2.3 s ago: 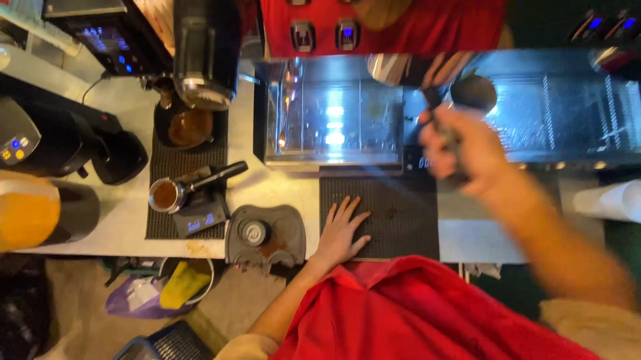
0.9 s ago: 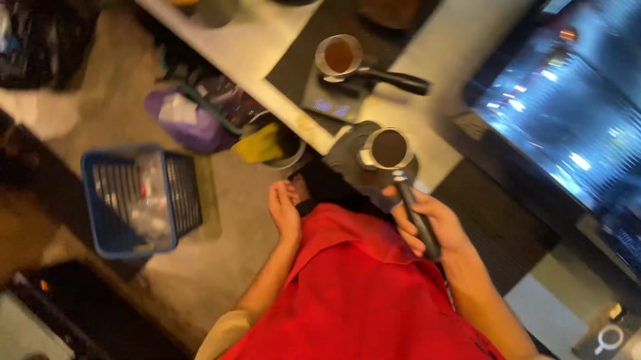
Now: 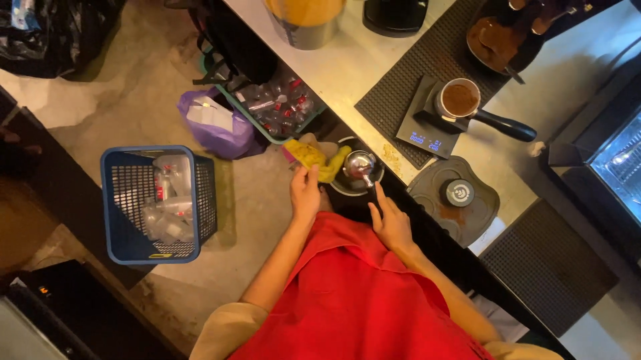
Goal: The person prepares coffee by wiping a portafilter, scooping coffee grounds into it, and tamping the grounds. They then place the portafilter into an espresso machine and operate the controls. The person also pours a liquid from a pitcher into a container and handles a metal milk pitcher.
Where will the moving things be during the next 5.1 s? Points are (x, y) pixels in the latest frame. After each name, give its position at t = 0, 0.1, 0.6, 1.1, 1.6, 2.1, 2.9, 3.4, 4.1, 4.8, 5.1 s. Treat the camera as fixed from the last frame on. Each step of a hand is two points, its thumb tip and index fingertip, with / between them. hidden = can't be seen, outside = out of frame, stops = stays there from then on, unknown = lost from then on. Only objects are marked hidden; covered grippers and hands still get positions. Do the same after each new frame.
spouted portafilter with black handle: (370, 181) (368, 185) (368, 185) (372, 193) (374, 191) (379, 198) (378, 197) (370, 180) (388, 205) (562, 281) (569, 275)
yellow cloth: (316, 158) (322, 165) (323, 154) (329, 164) (344, 162) (348, 159) (350, 172) (310, 160) (327, 156) (332, 167) (332, 167)
left hand: (314, 166)/(314, 159) (319, 166)/(317, 159) (318, 171)/(325, 167) (343, 183)/(347, 194) (362, 172)/(360, 188) (335, 167)/(343, 162) (353, 204)/(359, 192) (315, 162)/(317, 169) (373, 188)/(377, 180) (537, 269)/(548, 256) (526, 267)/(542, 258)
right hand: (371, 206)/(376, 183) (370, 206)/(376, 183) (372, 208)/(377, 186) (371, 223)/(364, 198) (375, 222)/(367, 198) (390, 223)/(370, 204) (385, 210)/(370, 196) (380, 204)/(381, 179) (395, 222)/(392, 230) (559, 305)/(577, 293) (560, 292)/(594, 288)

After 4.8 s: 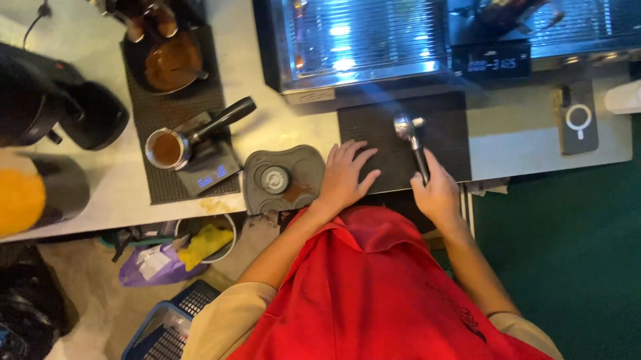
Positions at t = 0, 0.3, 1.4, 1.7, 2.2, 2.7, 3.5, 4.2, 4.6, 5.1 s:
spouted portafilter with black handle: (415, 146) (420, 133) stops
portafilter filled with fresh grounds: (194, 136) (194, 136) (194, 136) (194, 136) (194, 136) (190, 135) (315, 228) stops
metal dosing ring: (165, 149) (165, 149) (165, 149) (165, 149) (165, 149) (167, 149) (314, 207) (305, 216) (312, 213) (305, 178)
left hand: (375, 170)/(374, 151) (368, 176)/(372, 157) (78, 331)/(70, 341) (115, 177)/(110, 174) (238, 204)/(224, 170) (239, 208)/(232, 178) (266, 211)/(267, 205) (307, 237)/(309, 198) (315, 228)/(311, 187) (282, 197)/(279, 165)
right hand: (418, 176)/(422, 151) (418, 158)/(430, 133) (214, 131)/(208, 117) (190, 74)/(210, 62) (180, 71)/(196, 65) (182, 121)/(218, 129) (314, 238)/(307, 251) (314, 235)/(314, 246) (319, 233)/(318, 244) (320, 234)/(321, 248)

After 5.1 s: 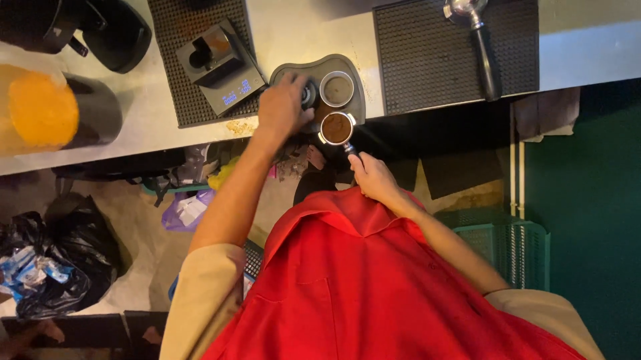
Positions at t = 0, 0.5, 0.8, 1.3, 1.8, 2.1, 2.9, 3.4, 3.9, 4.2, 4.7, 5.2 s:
portafilter filled with fresh grounds: (348, 147) (349, 146) (349, 146) (352, 147) (353, 147) (352, 145) (351, 143) (374, 144) (364, 150) (360, 152) (368, 139) (298, 130)
round black coffee distributor tamper: (303, 94) (326, 127) (328, 127) (338, 123) (340, 122) (340, 123) (296, 96) (300, 102) stops
left hand: (311, 114)/(308, 77) (325, 149)/(329, 109) (328, 151)/(332, 110) (348, 146)/(333, 117) (341, 148)/(342, 135) (342, 146)/(343, 142) (316, 121)/(314, 88) (333, 117)/(322, 119) (363, 148)/(362, 121) (340, 135)/(325, 120) (352, 175)/(370, 130) (351, 160)/(345, 130)
right hand: (352, 155)/(353, 172) (354, 154)/(356, 171) (354, 155)/(355, 171) (356, 152)/(359, 168) (357, 153)/(359, 166) (356, 153)/(359, 169) (357, 153)/(359, 169) (381, 151)/(382, 174) (369, 158)/(379, 185) (370, 160)/(379, 188) (377, 167)/(373, 175) (342, 158)/(341, 160)

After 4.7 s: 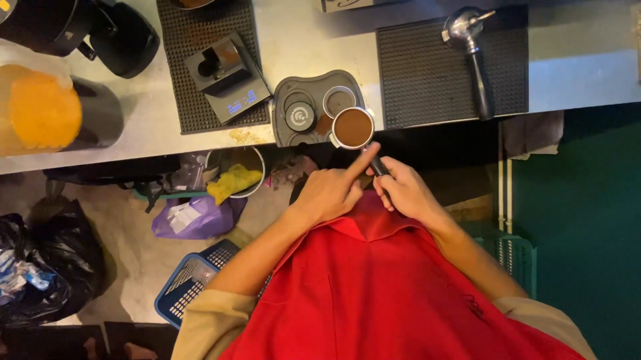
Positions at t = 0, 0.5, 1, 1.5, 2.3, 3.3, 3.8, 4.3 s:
portafilter filled with fresh grounds: (370, 153) (300, 142) (182, 92) (100, 52) (101, 51) (537, 48) outside outside
left hand: (354, 187)/(373, 145) (355, 172)/(350, 144) (179, 128)/(174, 117) (191, 106)/(177, 103) (193, 105)/(182, 107) (495, 78)/(495, 76) outside outside
right hand: (377, 180)/(373, 188) (344, 170)/(343, 172) (195, 103)/(197, 115) (97, 55)/(114, 77) (98, 55)/(112, 75) (546, 61)/(555, 81) outside outside

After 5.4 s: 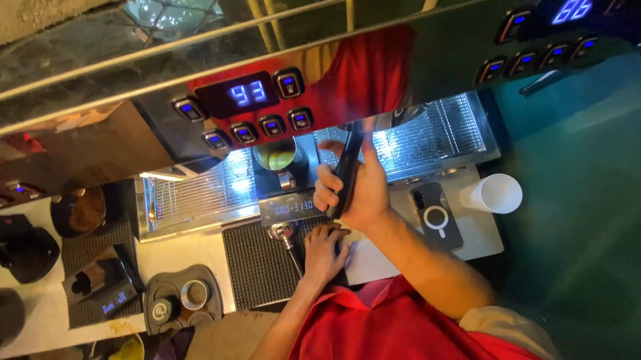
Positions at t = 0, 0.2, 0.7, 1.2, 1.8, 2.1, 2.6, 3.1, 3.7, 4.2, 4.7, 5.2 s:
spouted portafilter with black handle: (288, 245) (288, 245) (288, 245) (288, 245) (288, 245) (288, 245) (288, 245) (288, 245) (288, 245) (293, 243) (252, 285) (170, 300)
portafilter filled with fresh grounds: (351, 155) (356, 150) (404, 150) (408, 159) (408, 159) (408, 159) (408, 159) (408, 159) (408, 159) hidden hidden hidden
metal dosing ring: (194, 294) (194, 294) (194, 294) (194, 294) (194, 294) (194, 294) (194, 294) (194, 294) (194, 294) (194, 294) (189, 297) (144, 302)
black brewing scale with display: (287, 192) (287, 192) (287, 192) (287, 192) (348, 174) (361, 174) (359, 175) (359, 175) (359, 175) (359, 175) (359, 175) hidden
metal milk pitcher: (277, 160) (277, 160) (277, 160) (277, 160) (346, 139) (360, 142) (354, 141) (354, 141) (354, 141) (354, 141) (354, 141) hidden
left hand: (348, 243)/(347, 235) (348, 240)/(345, 231) (347, 223)/(342, 220) (275, 227)/(246, 203) (336, 210)/(315, 185) (348, 210)/(326, 182) (345, 237)/(334, 221) (359, 245)/(355, 229) (346, 257)/(348, 249) (227, 292)/(217, 285) (205, 306)/(179, 287) (118, 334)/(103, 306)
right hand: (370, 135)/(328, 146) (372, 136)/(344, 176) (409, 125)/(388, 169) (346, 197)/(345, 180) (373, 184)/(380, 156) (387, 184)/(394, 153) (413, 216)/(413, 193) (488, 184)/(509, 151) (445, 247)/(437, 237) (291, 272)/(305, 253) (256, 296)/(259, 285) (176, 310)/(177, 297)

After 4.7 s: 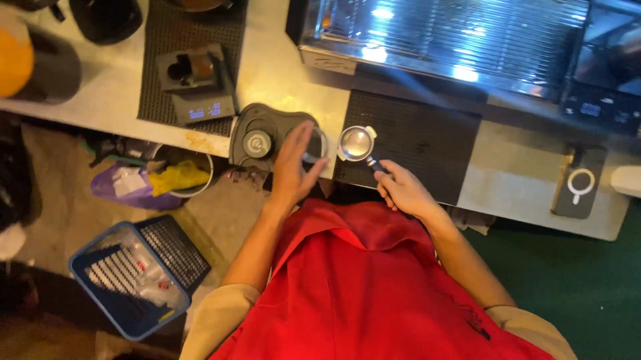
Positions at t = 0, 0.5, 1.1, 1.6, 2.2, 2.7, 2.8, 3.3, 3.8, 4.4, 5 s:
spouted portafilter with black handle: (373, 163) (302, 136) (194, 53) stops
metal dosing ring: (312, 144) (271, 124) (161, 57) (153, 54) stops
metal spoon: hidden hidden outside outside outside outside outside outside outside outside (159, 42)
left hand: (328, 161)/(314, 127) (253, 144)/(236, 106) (180, 96)/(161, 49) (147, 77)/(123, 40) (136, 64)/(134, 52) stops
right hand: (378, 175)/(374, 167) (310, 149)/(309, 137) (195, 59)/(197, 48) (216, 124)/(211, 97) outside/(240, 14) outside outside outside outside outside (200, 58)/(194, 50)

